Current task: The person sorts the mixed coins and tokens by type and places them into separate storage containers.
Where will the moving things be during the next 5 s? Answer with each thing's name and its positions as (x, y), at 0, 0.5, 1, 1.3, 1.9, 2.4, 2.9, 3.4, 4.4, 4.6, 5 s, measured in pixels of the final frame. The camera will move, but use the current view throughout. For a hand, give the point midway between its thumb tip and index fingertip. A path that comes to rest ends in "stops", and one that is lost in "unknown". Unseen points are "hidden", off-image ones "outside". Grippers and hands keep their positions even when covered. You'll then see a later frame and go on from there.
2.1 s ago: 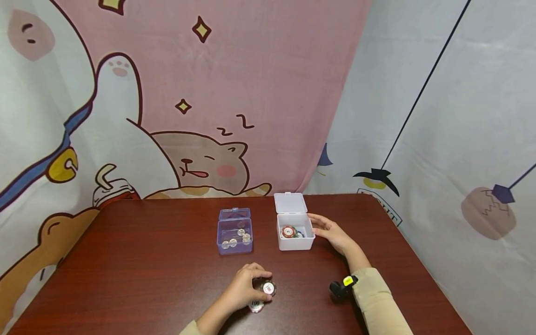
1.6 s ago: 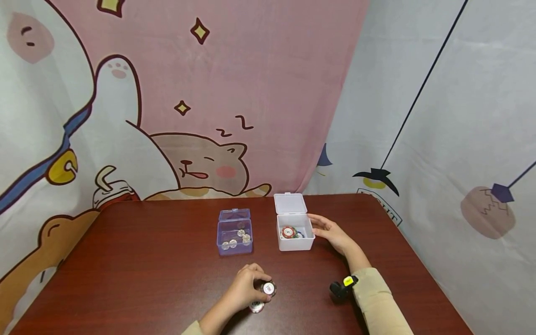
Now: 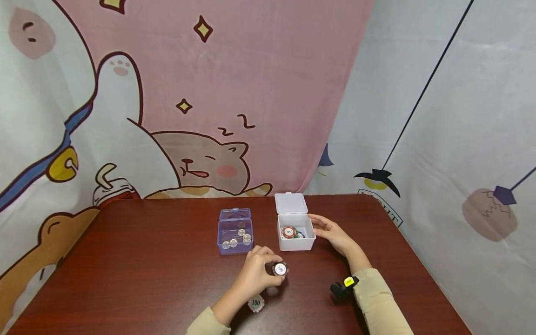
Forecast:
brown poker chip: (281, 269) (287, 256) (288, 238) (291, 231) (291, 225) (290, 225) (289, 230) stops
left hand: (289, 271) (296, 259) (298, 240) (299, 233) (298, 226) (298, 226) (297, 224) (297, 224) (280, 252) (278, 263) (275, 282)

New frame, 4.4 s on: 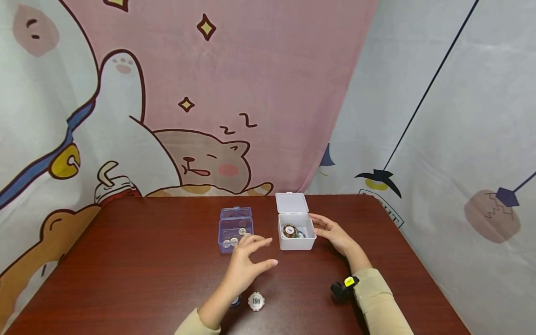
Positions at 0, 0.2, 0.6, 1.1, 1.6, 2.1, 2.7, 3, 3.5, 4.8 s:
white 100 poker chip: (256, 301) (256, 301) (256, 301) (256, 301) (256, 301) (256, 302) (260, 298) (267, 288) (277, 272) (287, 230)
left hand: (281, 252) (279, 263) (275, 281) (269, 299) (267, 305) (267, 309) (272, 304) (278, 292) (289, 274) (298, 231)

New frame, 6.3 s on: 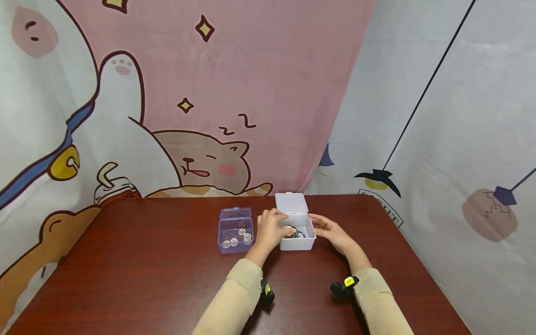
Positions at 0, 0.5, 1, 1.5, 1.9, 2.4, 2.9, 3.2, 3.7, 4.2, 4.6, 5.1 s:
blue poker chip: hidden hidden hidden (234, 299) (234, 299) (234, 299) (234, 299) (234, 299) (234, 299) (233, 298) (233, 298) (242, 291)
left hand: (298, 224) (298, 225) (296, 233) (284, 246) (272, 256) (261, 271) (251, 285) (248, 292) (243, 300) (242, 303) (243, 301) (251, 294)

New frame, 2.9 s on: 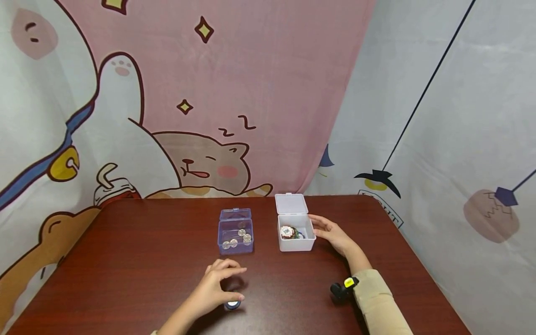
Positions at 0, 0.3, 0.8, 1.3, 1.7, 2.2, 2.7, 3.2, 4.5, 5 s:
blue poker chip: (233, 303) (233, 303) (233, 303) (232, 300) (232, 299) (241, 292) (257, 282) (271, 268) (287, 225) hidden
left hand: (251, 286) (248, 293) (243, 302) (241, 304) (242, 303) (250, 296) (266, 286) (281, 271) (297, 226) unknown

